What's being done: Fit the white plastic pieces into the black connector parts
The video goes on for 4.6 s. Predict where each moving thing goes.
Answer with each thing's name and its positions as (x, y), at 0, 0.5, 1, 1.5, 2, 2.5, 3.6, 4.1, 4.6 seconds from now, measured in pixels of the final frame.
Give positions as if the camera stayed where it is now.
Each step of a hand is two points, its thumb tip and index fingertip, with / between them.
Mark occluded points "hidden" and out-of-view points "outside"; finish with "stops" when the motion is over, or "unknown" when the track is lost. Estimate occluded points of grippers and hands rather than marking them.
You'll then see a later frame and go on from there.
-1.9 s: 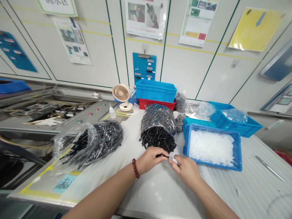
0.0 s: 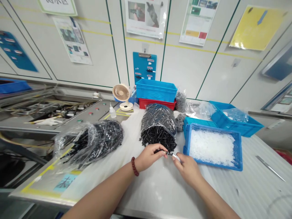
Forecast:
black connector part: (161, 151) (163, 153) (164, 157) (156, 147) (157, 146) (160, 150) (162, 156) (162, 154) (161, 153)
left hand: (166, 152)/(167, 153) (169, 154)/(168, 155) (169, 157)/(168, 158) (158, 150)/(157, 149) (160, 148)/(161, 148) (165, 151)/(166, 151) (167, 158)/(169, 158) (166, 156)/(169, 156) (165, 156)/(168, 156)
right hand: (173, 157)/(176, 165) (173, 158)/(171, 159) (174, 159)/(173, 160) (172, 157)/(169, 157) (175, 157)/(175, 163) (175, 157)/(179, 165) (172, 161)/(172, 166) stops

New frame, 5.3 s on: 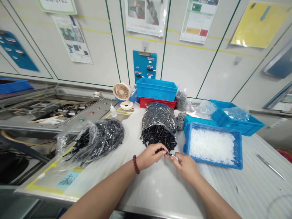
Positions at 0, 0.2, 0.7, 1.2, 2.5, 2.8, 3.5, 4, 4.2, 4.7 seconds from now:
white-handled metal pick tool: (175, 158) (174, 157) (174, 156) (175, 155) hidden (173, 159) (173, 156) (170, 155) (177, 158) outside
left hand: (167, 151)/(167, 153) (165, 146)/(165, 148) (165, 151)/(164, 152) (73, 122)/(70, 128) (162, 105)/(159, 99) (170, 120)/(170, 120) (165, 145)/(166, 137) (163, 161)/(165, 149) (160, 163)/(162, 150) (149, 180)/(149, 166)
right hand: (171, 157)/(175, 165) (170, 156)/(175, 163) (170, 155)/(172, 162) (170, 157)/(171, 160) unknown

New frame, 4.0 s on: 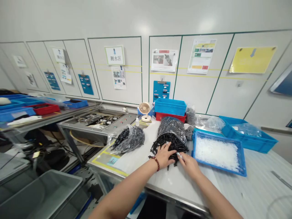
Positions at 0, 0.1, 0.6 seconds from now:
white-handled metal pick tool: (180, 156) (184, 158) outside
left hand: (174, 162)/(176, 152) (171, 162)/(173, 152) (163, 171)/(163, 161)
right hand: (180, 156)/(178, 156) (182, 158)/(180, 156) outside

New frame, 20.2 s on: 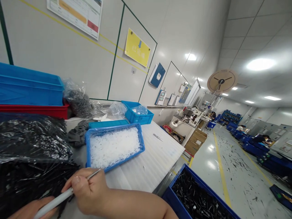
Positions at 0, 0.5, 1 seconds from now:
white-handled metal pick tool: (64, 196) (71, 202) hidden
right hand: (71, 182)/(55, 198) (71, 181)/(65, 199) (30, 217)/outside

